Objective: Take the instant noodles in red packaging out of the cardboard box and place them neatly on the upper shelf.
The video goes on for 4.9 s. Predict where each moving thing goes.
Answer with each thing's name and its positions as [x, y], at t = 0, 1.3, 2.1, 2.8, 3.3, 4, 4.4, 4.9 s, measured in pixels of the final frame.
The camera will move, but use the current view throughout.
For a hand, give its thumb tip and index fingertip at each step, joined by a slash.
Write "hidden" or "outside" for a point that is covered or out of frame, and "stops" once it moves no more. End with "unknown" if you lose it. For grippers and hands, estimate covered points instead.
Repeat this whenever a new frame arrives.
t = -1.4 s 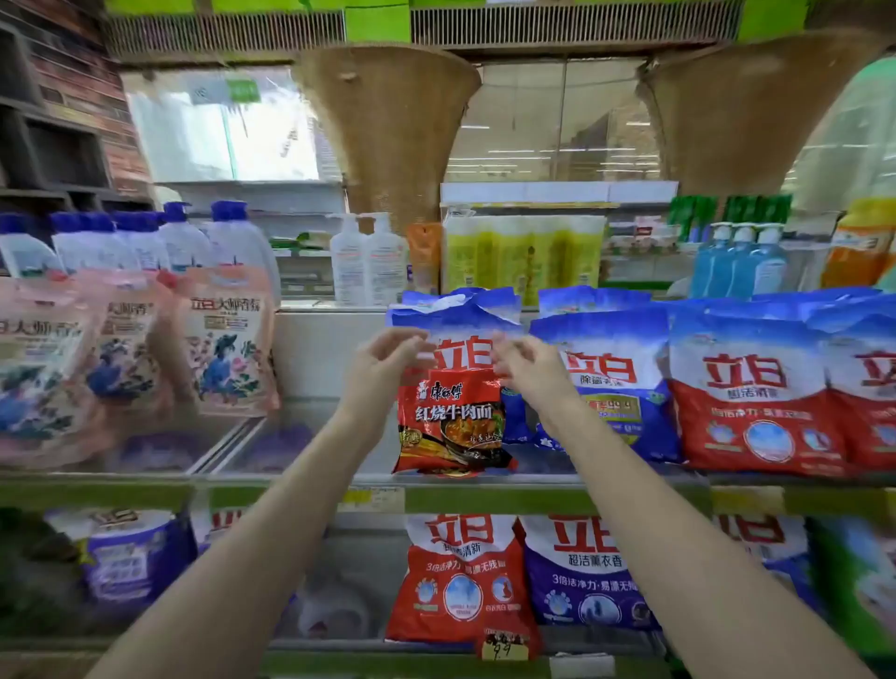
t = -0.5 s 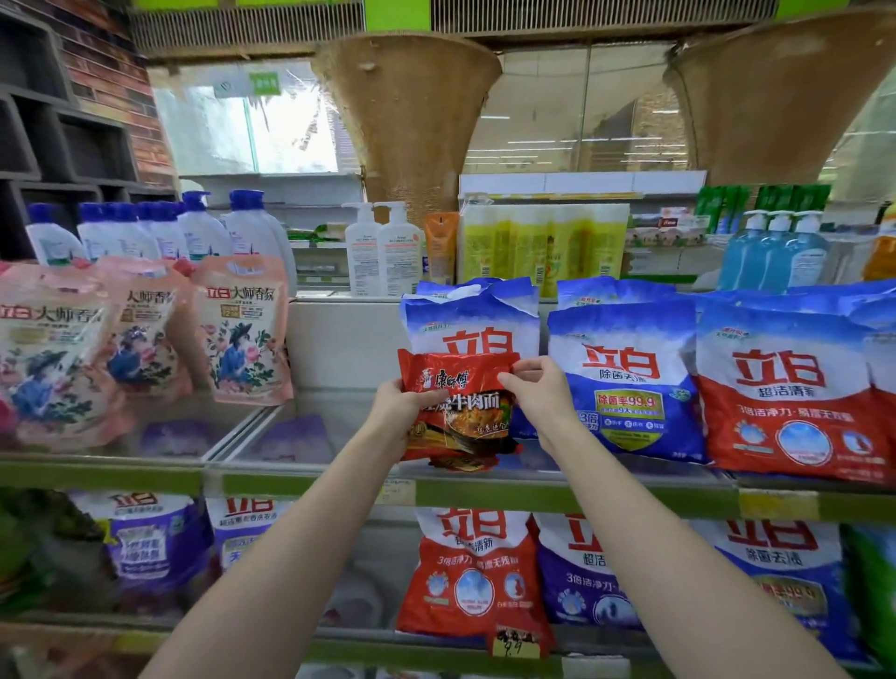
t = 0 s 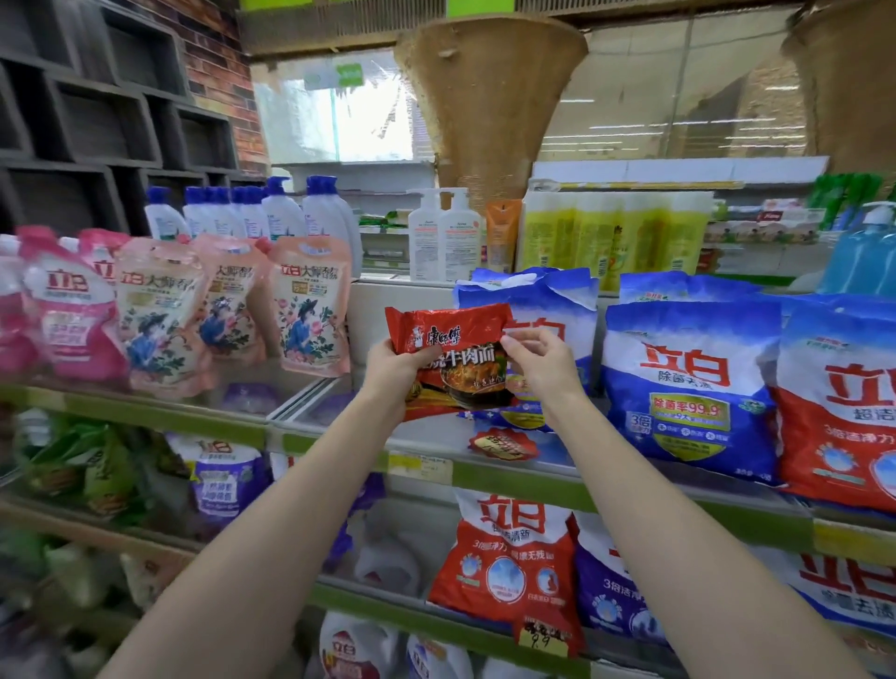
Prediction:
red instant noodle packet: [454, 358] [0, 617] outside outside outside outside outside outside
left hand: [443, 349]/[427, 339] outside outside outside outside outside outside outside
right hand: [505, 335]/[509, 336] [42, 551]/[75, 547] outside outside outside outside outside outside

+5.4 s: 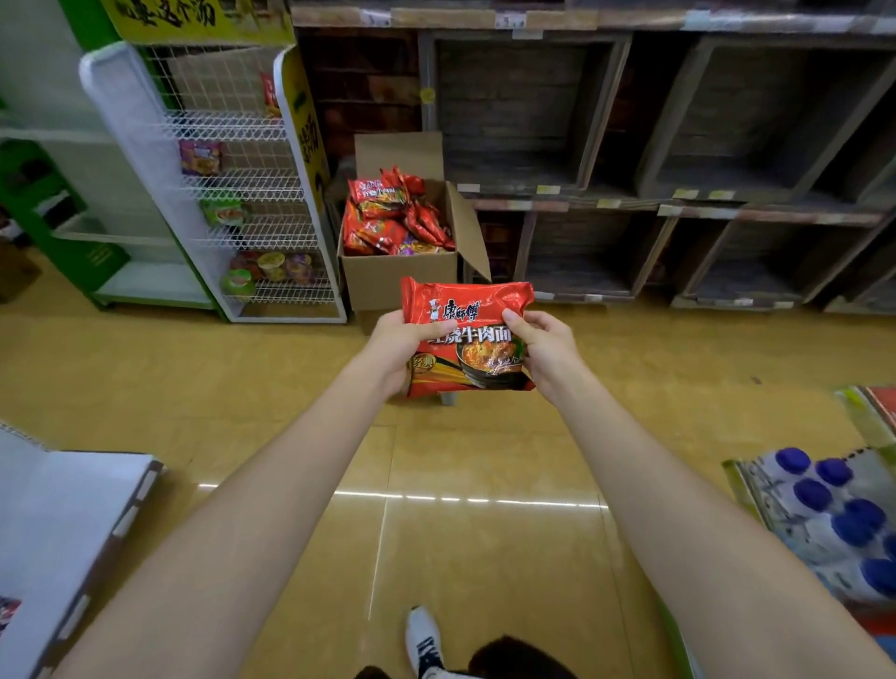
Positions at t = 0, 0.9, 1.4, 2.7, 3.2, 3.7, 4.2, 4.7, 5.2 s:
red instant noodle packet: [469, 337] [397, 198] [338, 164] [237, 111] [244, 102] [239, 94] [249, 98] stops
left hand: [460, 325]/[444, 315] [328, 146]/[338, 165] [273, 127]/[284, 142] [184, 77]/[196, 90] [212, 78]/[214, 85] [216, 80]/[217, 78] [230, 88]/[230, 89] stops
right hand: [501, 311]/[510, 315] [418, 167]/[415, 178] [353, 135]/[349, 147] [247, 89]/[247, 99] [254, 83]/[258, 93] [242, 74]/[253, 85] [251, 87]/[263, 87] stops

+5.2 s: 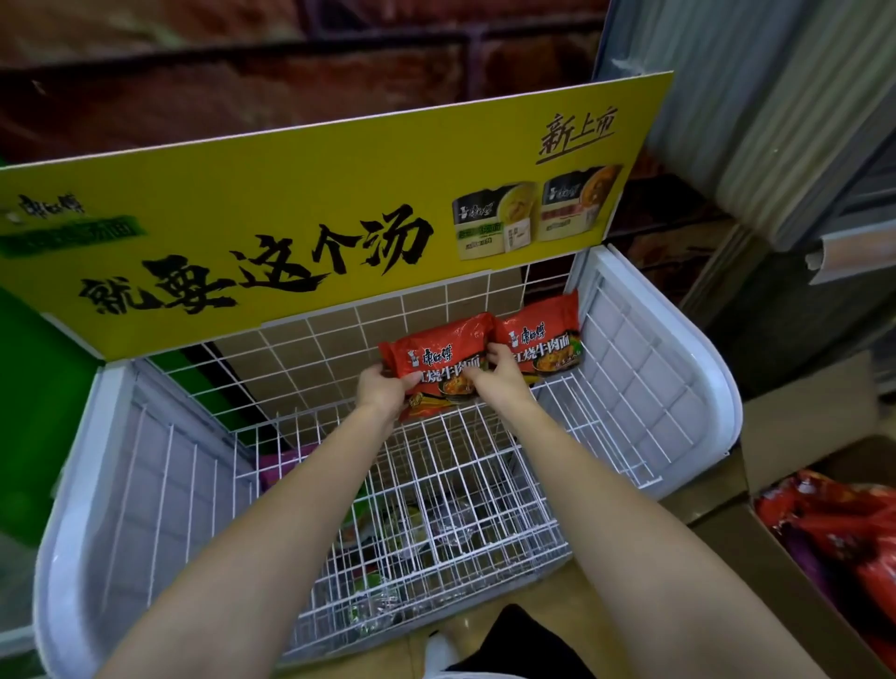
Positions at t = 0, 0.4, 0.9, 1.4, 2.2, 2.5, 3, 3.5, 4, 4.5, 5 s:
left hand: [422, 373]/[409, 365] [420, 373]/[404, 364] [408, 376]/[397, 381] [468, 389]/[466, 392] [561, 455]/[553, 456] [587, 510]/[583, 509] [753, 606]/[737, 597] [862, 667]/[844, 668] outside outside outside
right hand: [464, 367]/[486, 344] [469, 370]/[487, 343] [495, 370]/[498, 350] [539, 385]/[536, 382] [607, 454]/[603, 443] [665, 517]/[648, 508] [855, 667]/[838, 651] outside outside outside outside

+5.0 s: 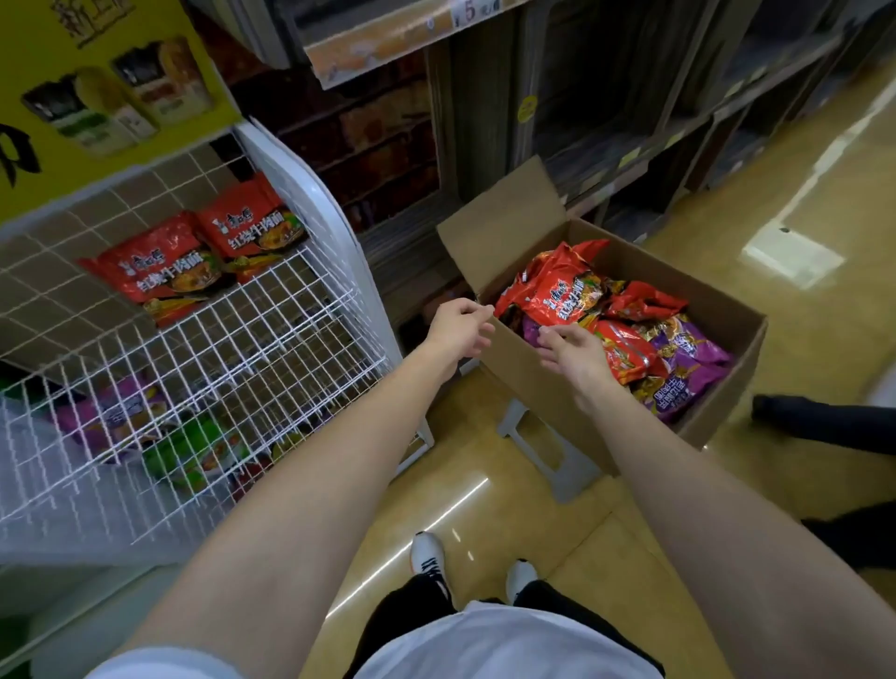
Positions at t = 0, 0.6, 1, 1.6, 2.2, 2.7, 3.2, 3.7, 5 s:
red instant noodle packet: [563, 291] [563, 291] [563, 291] [563, 291] [564, 297] [565, 295] [535, 275] [455, 280] [312, 289]
left hand: [487, 305]/[490, 314] [499, 287]/[501, 295] [529, 274]/[530, 281] [550, 268]/[549, 274] [560, 303]/[539, 289] [553, 289]/[551, 282] [520, 255]/[519, 252] [434, 252]/[432, 250] [187, 261]/[211, 281]
right hand: [542, 329]/[544, 332] [557, 326]/[562, 328] [587, 316]/[592, 317] [596, 301]/[600, 301] [592, 293]/[593, 291] [595, 277]/[595, 273] [573, 233]/[577, 231] [466, 219]/[480, 233] [286, 261]/[310, 257]

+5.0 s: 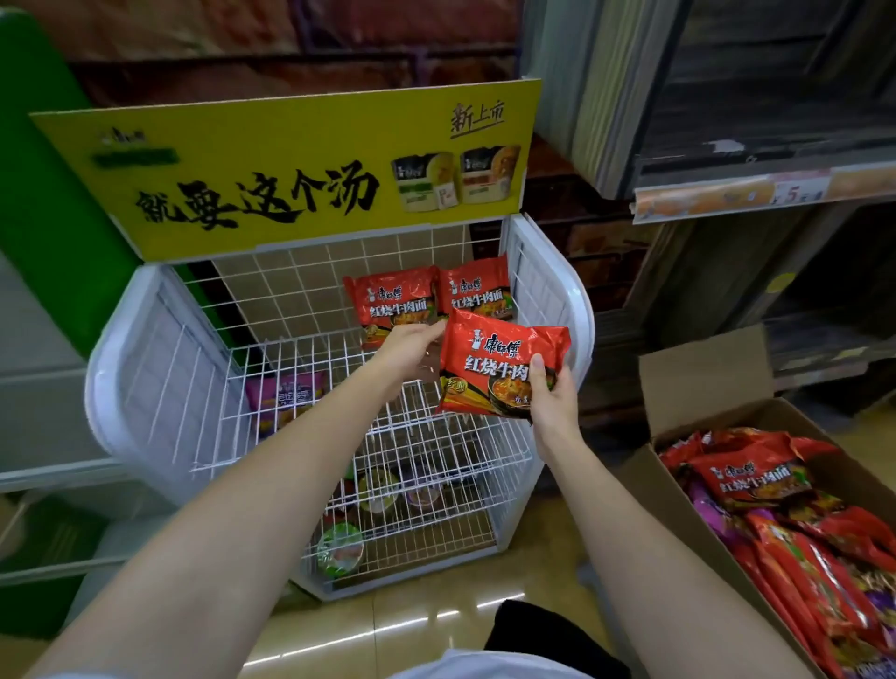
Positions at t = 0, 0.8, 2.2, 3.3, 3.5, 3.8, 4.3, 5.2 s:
red instant noodle packet: [501, 368] [419, 322] [388, 318] stops
red instant noodle packet: [815, 577] [815, 577] [815, 577] [815, 577] [815, 577] [813, 563] [809, 559] [791, 457]
left hand: [450, 321]/[455, 343] [361, 300]/[368, 307] [508, 381]/[508, 387] [876, 557]/[874, 567] [895, 602]/[885, 600] [890, 638]/[877, 620] [816, 574]/[836, 562] [753, 433]/[765, 427]
right hand: [531, 353]/[540, 351] [445, 295]/[461, 312] [563, 401]/[562, 397] outside outside outside outside [885, 447]/[830, 465]

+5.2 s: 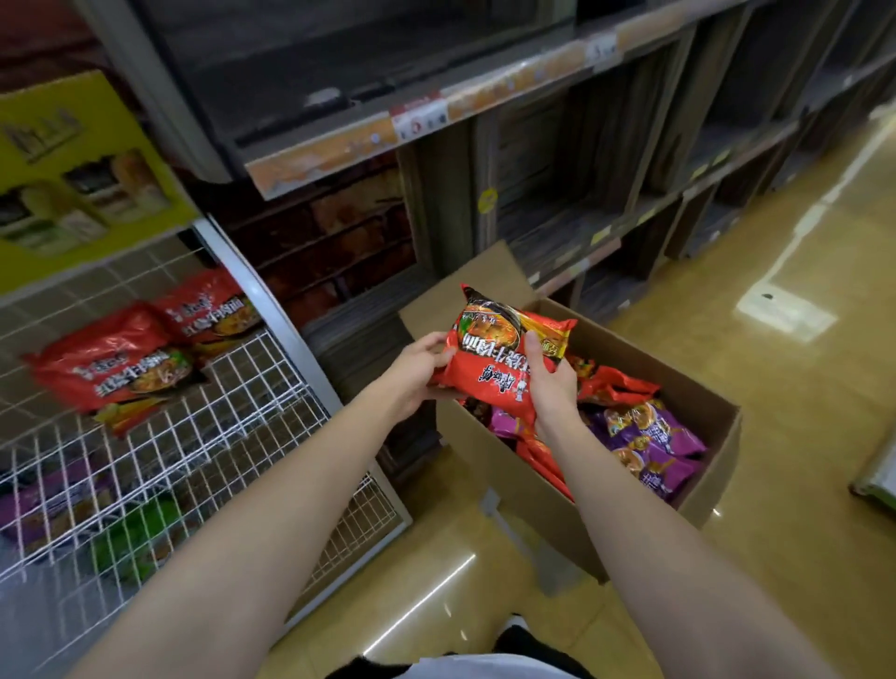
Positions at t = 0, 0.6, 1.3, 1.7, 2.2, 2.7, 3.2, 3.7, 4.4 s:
red instant noodle packet: [123, 375] [123, 375] [123, 375] [123, 375] [123, 375] [123, 375] [123, 375] [140, 372] [150, 370]
red instant noodle packet: [504, 357] [325, 408] [153, 400] [166, 365] [238, 326] [233, 332] [235, 329] [231, 324] [243, 326]
left hand: [453, 353]/[463, 343] [228, 369]/[254, 391] [105, 398]/[98, 360] [131, 325]/[104, 289] [164, 337]/[156, 312] [171, 322]/[157, 308] [169, 330]/[153, 311] [119, 390]/[91, 340] [143, 395]/[120, 334]
right hand: [525, 328]/[531, 351] [312, 389]/[333, 387] [121, 404]/[145, 337] [144, 350]/[156, 324] [235, 328]/[252, 323] [229, 318]/[260, 310] [215, 331]/[261, 312] [167, 369]/[178, 332] [202, 364]/[211, 336]

